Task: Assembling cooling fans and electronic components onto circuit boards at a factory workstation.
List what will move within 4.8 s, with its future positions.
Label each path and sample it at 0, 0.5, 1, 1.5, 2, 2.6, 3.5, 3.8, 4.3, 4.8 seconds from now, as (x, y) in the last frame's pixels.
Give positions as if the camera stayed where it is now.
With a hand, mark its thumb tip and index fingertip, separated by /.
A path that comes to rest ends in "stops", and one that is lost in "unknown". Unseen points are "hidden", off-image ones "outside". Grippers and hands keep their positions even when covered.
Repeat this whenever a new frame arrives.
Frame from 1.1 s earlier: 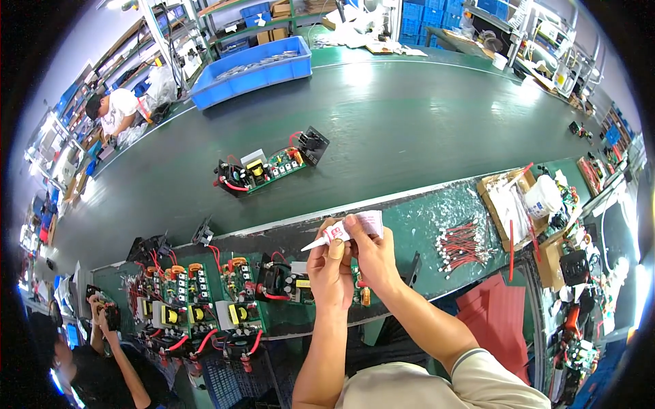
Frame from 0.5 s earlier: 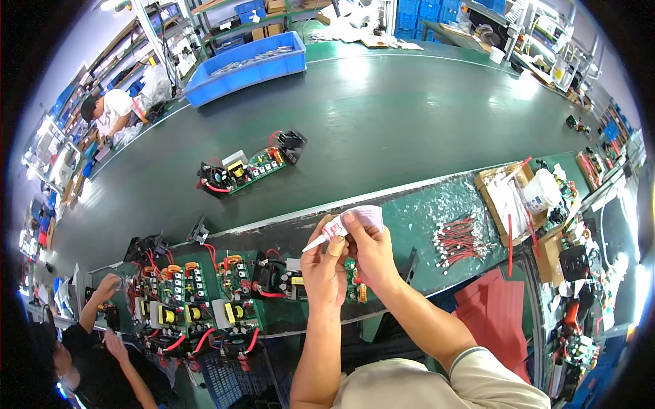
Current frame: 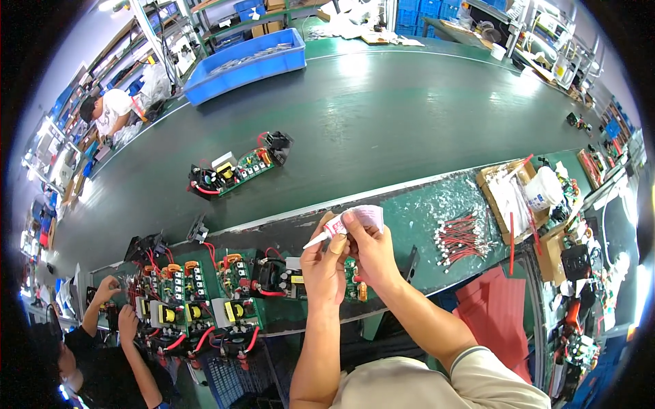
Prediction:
white glue tube with pointed nozzle: (349, 223) (358, 218) (348, 179) (316, 223) (319, 220) (323, 218) (442, 186) stops
green circuit board with fan and wired black end panel: (303, 280) (303, 280) (303, 280) (345, 283) (349, 278) (350, 272) (344, 261) (336, 268) (341, 261) (341, 261)
left hand: (339, 237)/(327, 215) (347, 229)/(335, 209) (296, 269)/(274, 244) (293, 280)/(280, 268) (301, 275)/(286, 264) (305, 272)/(289, 261) (285, 256)/(270, 244) (281, 270)/(259, 259) (278, 271)/(245, 256) (357, 308)/(356, 292)
right hand: (346, 214)/(339, 223) (354, 210)/(347, 220) (348, 178)/(347, 193) (321, 236)/(315, 236) (326, 233)/(320, 231) (331, 230)/(325, 230) (443, 188)/(441, 192) (428, 256)/(444, 217) (442, 225)/(440, 203) (475, 210)/(476, 205)

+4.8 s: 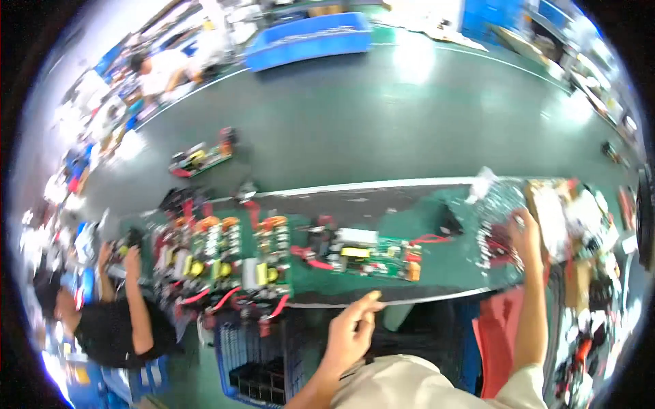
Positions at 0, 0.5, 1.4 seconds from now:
thin red and black wire with white connector: hidden (510, 231) (410, 244)
left hand: (371, 313)/(374, 294) (411, 278)/(412, 261) (375, 267)/(367, 248)
right hand: (513, 221)/(514, 216) (503, 220)/(505, 211) (400, 255)/(396, 249)

